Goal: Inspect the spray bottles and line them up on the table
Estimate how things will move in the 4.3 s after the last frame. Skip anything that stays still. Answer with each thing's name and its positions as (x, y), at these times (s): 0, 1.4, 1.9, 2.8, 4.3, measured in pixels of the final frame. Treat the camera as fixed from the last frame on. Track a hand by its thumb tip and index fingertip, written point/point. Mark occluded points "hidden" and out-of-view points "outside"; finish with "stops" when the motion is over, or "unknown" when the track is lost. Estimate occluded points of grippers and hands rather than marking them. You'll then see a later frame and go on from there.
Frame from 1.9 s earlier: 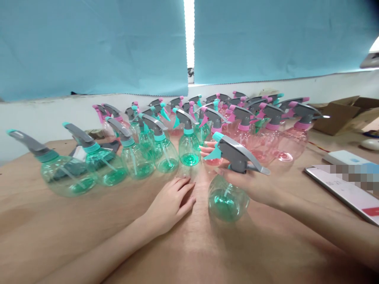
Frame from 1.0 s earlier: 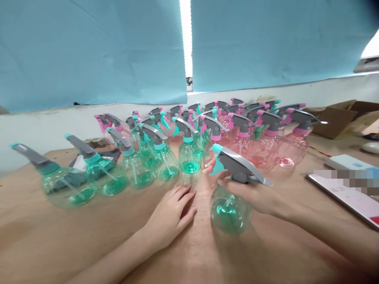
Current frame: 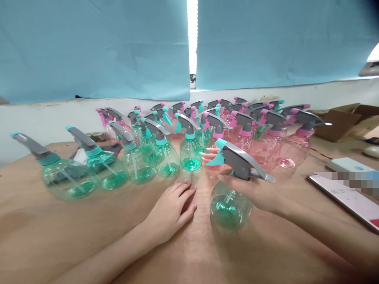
right hand: (220, 177)/(205, 163) (224, 178)/(219, 179) (226, 179)/(220, 175) (219, 175)/(205, 163) (228, 179)/(223, 174)

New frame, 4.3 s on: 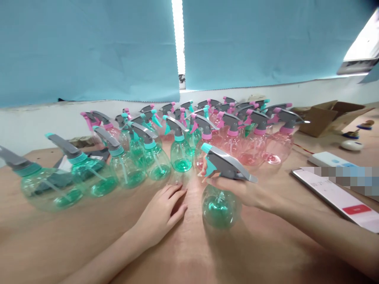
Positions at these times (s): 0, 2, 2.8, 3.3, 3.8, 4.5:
green spray bottle with grey trigger head: (221, 194) outside (2, 198) stops
green spray bottle with grey trigger head: (44, 182) (44, 182) (31, 203) (47, 268) (194, 231) (220, 192)
left hand: (185, 205)/(188, 192) (1, 222)/outside outside outside/(22, 256) (208, 278)/(185, 203) (201, 222)/(201, 196)
right hand: (213, 181)/(208, 178) outside/(8, 156) outside/(15, 176) outside/(3, 253) (166, 237)/(171, 204) (211, 181)/(193, 156)

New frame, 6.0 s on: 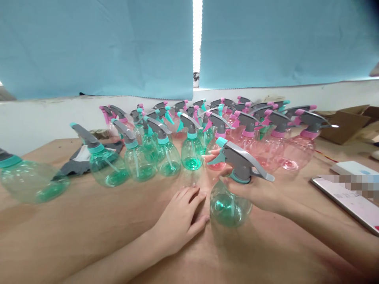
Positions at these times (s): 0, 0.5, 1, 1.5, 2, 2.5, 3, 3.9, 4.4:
green spray bottle with grey trigger head: (232, 192) (233, 192) (238, 193) (237, 192) (238, 192) (238, 192) (240, 193) stops
right hand: (227, 183)/(220, 180) (227, 182)/(219, 178) (232, 180)/(222, 174) (230, 180)/(218, 176) (230, 182)/(209, 154) (223, 180)/(217, 166) (226, 180)/(212, 162) (234, 181)/(217, 165) (233, 178)/(218, 167)

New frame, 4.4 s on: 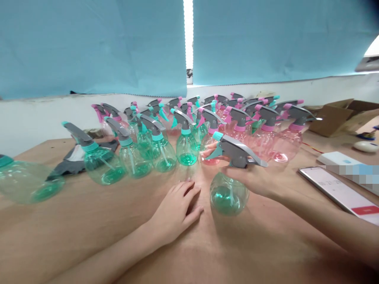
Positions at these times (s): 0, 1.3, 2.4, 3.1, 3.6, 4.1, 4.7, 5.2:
right hand: (223, 170)/(209, 160) (222, 167)/(205, 153) (225, 168)/(208, 155) (225, 169)/(219, 165) (224, 167)/(211, 163) (225, 169)/(208, 160) (224, 168)/(214, 162) (223, 169)/(206, 161)

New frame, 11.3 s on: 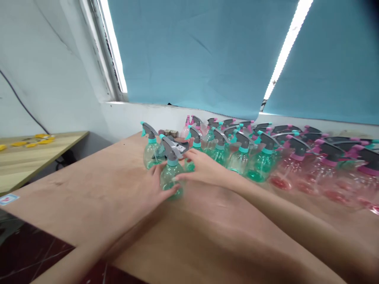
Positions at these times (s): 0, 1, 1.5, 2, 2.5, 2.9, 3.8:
green spray bottle with grey trigger head: (172, 172) (174, 151) stops
green spray bottle with grey trigger head: (195, 144) (195, 154) (199, 167) (256, 194) (317, 206) (324, 198) (328, 200)
right hand: (176, 178)/(179, 163) (193, 139)/(200, 141) (198, 151)/(210, 156) (265, 178)/(267, 167) (325, 189)/(312, 168) (321, 183)/(306, 162) (323, 182)/(310, 174)

